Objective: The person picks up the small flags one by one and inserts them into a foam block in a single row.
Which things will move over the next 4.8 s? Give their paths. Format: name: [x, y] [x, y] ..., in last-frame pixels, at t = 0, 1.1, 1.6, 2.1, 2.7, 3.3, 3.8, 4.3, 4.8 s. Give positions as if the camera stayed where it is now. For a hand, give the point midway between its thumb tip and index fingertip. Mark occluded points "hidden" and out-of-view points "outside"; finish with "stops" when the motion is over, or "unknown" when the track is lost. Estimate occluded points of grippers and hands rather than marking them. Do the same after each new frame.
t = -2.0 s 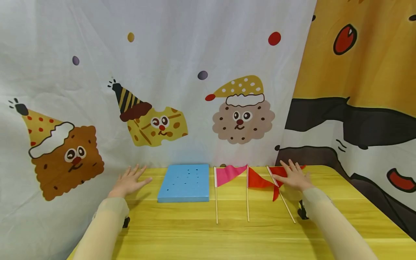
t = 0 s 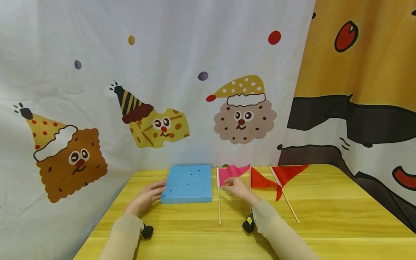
pink pennant flag on a stick: [222, 178] [222, 178] [222, 178] [222, 178] [226, 175] [224, 167] [215, 156] [206, 144] [195, 137]
right hand: [223, 187] [221, 196] [222, 197] [224, 196] [227, 189] [227, 178] [221, 171] [211, 164] [199, 157]

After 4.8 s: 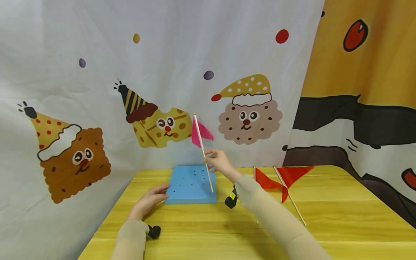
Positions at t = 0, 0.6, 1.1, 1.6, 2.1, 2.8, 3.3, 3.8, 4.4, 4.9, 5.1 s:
pink pennant flag on a stick: [200, 137] [191, 136] [191, 135] [189, 135] [189, 136] [186, 137] [183, 141] stops
right hand: [204, 157] [194, 156] [192, 153] [190, 152] [187, 152] [185, 153] [183, 156] [183, 158] [194, 161] [232, 171] [244, 177]

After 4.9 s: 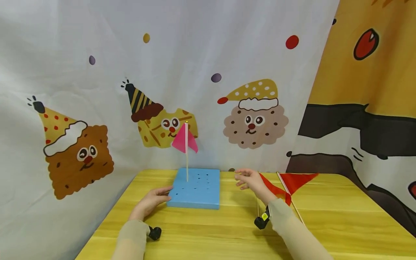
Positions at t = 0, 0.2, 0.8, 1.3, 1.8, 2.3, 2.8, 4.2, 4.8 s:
red pennant flag on a stick: [268, 185] [268, 185] [266, 185] [265, 185] [265, 185] [264, 179] [255, 168] [212, 138] [206, 137]
right hand: [236, 175] [247, 182] [260, 202] [259, 204] [259, 199] [260, 190] [251, 180] [207, 154] [202, 152]

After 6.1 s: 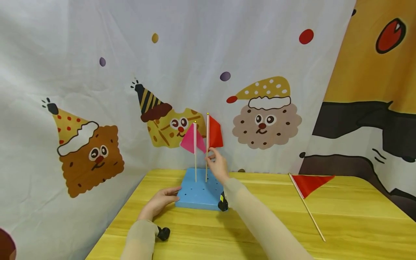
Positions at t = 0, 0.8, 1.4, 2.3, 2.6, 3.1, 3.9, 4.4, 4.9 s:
right hand: [207, 154] [206, 158] [206, 160] [265, 170] [298, 178] [309, 199] [310, 208] [304, 203] [300, 201]

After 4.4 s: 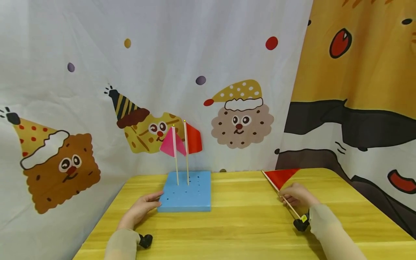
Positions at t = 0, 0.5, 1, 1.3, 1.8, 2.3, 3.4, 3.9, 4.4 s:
red pennant flag on a stick: [277, 181] [274, 180] [269, 173] [261, 163] [246, 153] [225, 141] [205, 137] [202, 141] [201, 142]
right hand: [280, 196] [276, 195] [271, 181] [264, 175] [244, 170] [220, 161] [200, 156] [199, 159] [198, 161]

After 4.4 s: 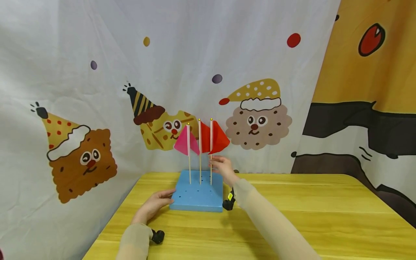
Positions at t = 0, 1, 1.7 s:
right hand: [211, 160] [213, 161] [235, 164]

